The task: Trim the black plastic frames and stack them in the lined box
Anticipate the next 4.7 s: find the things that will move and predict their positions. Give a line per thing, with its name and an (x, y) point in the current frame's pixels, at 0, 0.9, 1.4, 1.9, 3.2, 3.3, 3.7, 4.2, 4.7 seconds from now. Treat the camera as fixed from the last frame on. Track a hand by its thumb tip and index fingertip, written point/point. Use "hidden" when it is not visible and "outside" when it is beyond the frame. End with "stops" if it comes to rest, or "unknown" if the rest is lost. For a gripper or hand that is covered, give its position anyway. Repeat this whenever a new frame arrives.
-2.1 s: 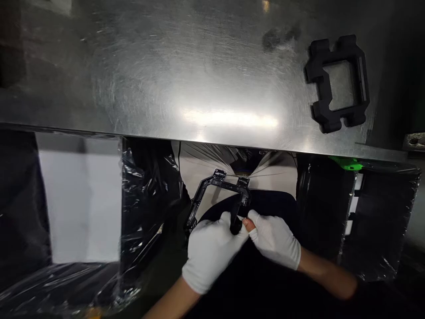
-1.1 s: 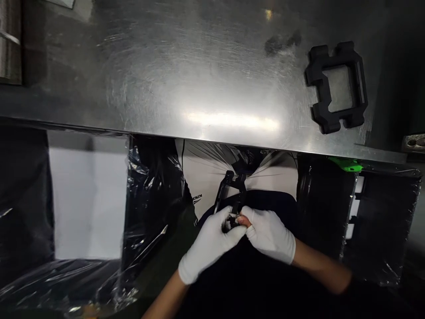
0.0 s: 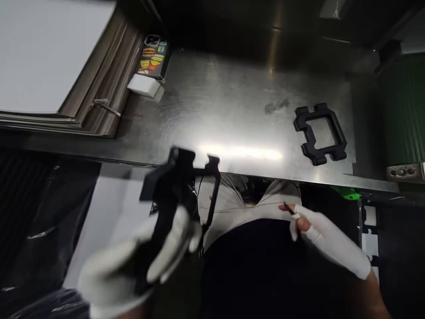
black plastic frame: (181, 213) (221, 130) (212, 136) (230, 173) (204, 223) (209, 225) (213, 227) (212, 230) (215, 232)
metal trimming knife: (292, 214) (237, 157) (261, 138) (272, 139) stops
white sponge block: (144, 86) (144, 86) (144, 86) (144, 86) (217, 196) (221, 196) (228, 195) (227, 201) (225, 213)
left hand: (149, 227)/(190, 234) (216, 135)/(229, 151) (193, 138)/(218, 151) (251, 209)/(252, 189) (212, 252)/(216, 241) (213, 255)/(219, 244) (214, 259)/(224, 246) (215, 261)/(225, 248) (217, 264)/(227, 244)
right hand: (293, 216)/(292, 232) (245, 158)/(245, 159) (263, 142)/(261, 139) (221, 189)/(215, 177) (211, 208)/(201, 199) (213, 213)/(206, 202) (219, 216)/(213, 207) (220, 219)/(215, 209) (220, 227)/(214, 217)

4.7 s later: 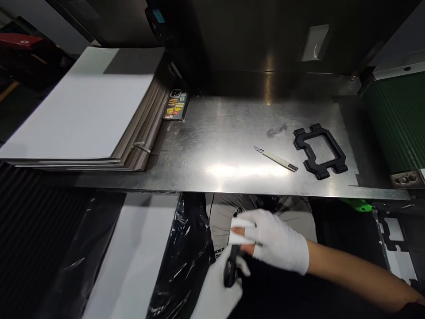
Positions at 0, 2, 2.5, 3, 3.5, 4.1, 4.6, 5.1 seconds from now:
black plastic frame: (232, 253) (229, 238) (226, 225) (224, 225) (222, 226) (218, 242) (126, 256) (151, 220)
white sponge block: (240, 232) (235, 235) (224, 270) (222, 271) (219, 273) (232, 237) (246, 239) (262, 233)
left hand: (237, 287)/(245, 265) (235, 267)/(239, 242) (230, 263)/(239, 253) unknown
right hand: (237, 245)/(231, 236) (230, 258)/(227, 250) (223, 268)/(218, 261) (220, 275)/(213, 264) (215, 282)/(209, 270) (220, 261)/(214, 249) (242, 257)/(233, 237) (261, 247)/(257, 233)

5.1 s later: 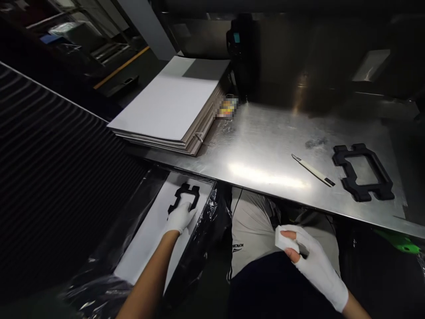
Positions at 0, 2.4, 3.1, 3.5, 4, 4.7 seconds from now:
black plastic frame: (184, 200) (172, 192) stops
black plastic frame: (363, 172) hidden (275, 243) (275, 242) (274, 242) (266, 244)
metal trimming knife: (313, 170) (309, 166) (276, 257) (277, 257) (276, 255) (298, 268)
white sponge block: (286, 238) (214, 128) stops
right hand: (286, 251)/(281, 237) (311, 167)/(309, 166) (279, 258)/(281, 270) (278, 259)/(279, 272) (279, 259)/(278, 269) (298, 266)/(303, 285)

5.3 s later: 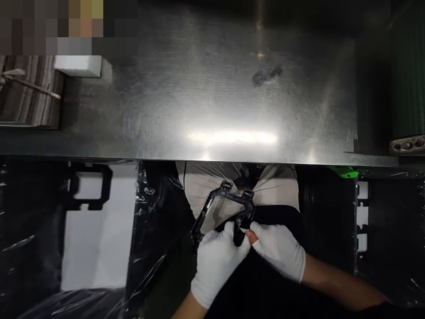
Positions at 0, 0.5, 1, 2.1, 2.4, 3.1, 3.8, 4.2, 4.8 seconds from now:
black plastic frame: (222, 217) (221, 217) (221, 216) (236, 217) (235, 217) (153, 177) (203, 117) (211, 113) (214, 111)
metal trimming knife: (246, 231) (245, 232) (253, 225) (239, 232) (243, 228) (307, 151) (223, 151) (227, 140) (224, 143)
left hand: (244, 229)/(232, 236) (244, 228)/(232, 242) (243, 228)/(234, 238) (245, 239)/(240, 246) (246, 235)/(243, 242) (121, 174)/(167, 200) (210, 126)/(205, 145) (217, 125)/(210, 146) (220, 124)/(211, 142)
right hand: (248, 232)/(254, 238) (247, 232)/(253, 240) (252, 226)/(258, 238) (243, 231)/(245, 239) (245, 228)/(248, 236) (303, 154)/(294, 151) (230, 156)/(226, 146) (234, 146)/(230, 138) (236, 148)/(232, 149)

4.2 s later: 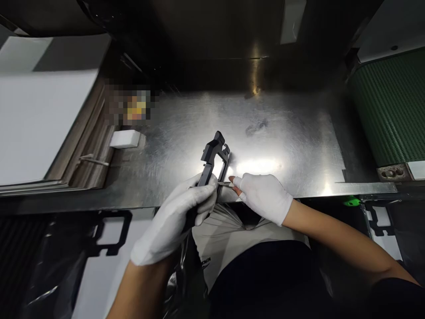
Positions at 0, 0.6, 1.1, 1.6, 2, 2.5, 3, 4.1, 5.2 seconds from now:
black plastic frame: (211, 174) (214, 172) (215, 170) (191, 184) (208, 214) (212, 231) (253, 269) (255, 218) (239, 231)
metal trimming knife: (228, 184) (225, 188) (228, 180) (254, 162) (266, 167) stops
left hand: (216, 182)/(211, 199) (218, 182)/(212, 196) (217, 183)/(213, 196) (178, 197)/(184, 203) (163, 256)/(175, 250) (165, 295)/(178, 275) outside/(250, 318) (250, 263)/(257, 265) (225, 273)/(231, 280)
right hand: (234, 188)/(232, 179) (236, 190)/(234, 189) (241, 184)/(236, 184) (256, 166)/(258, 165) (250, 181)/(227, 178) (264, 195)/(237, 198) (312, 260)/(292, 246) (302, 201)/(294, 203) (289, 205)/(276, 205)

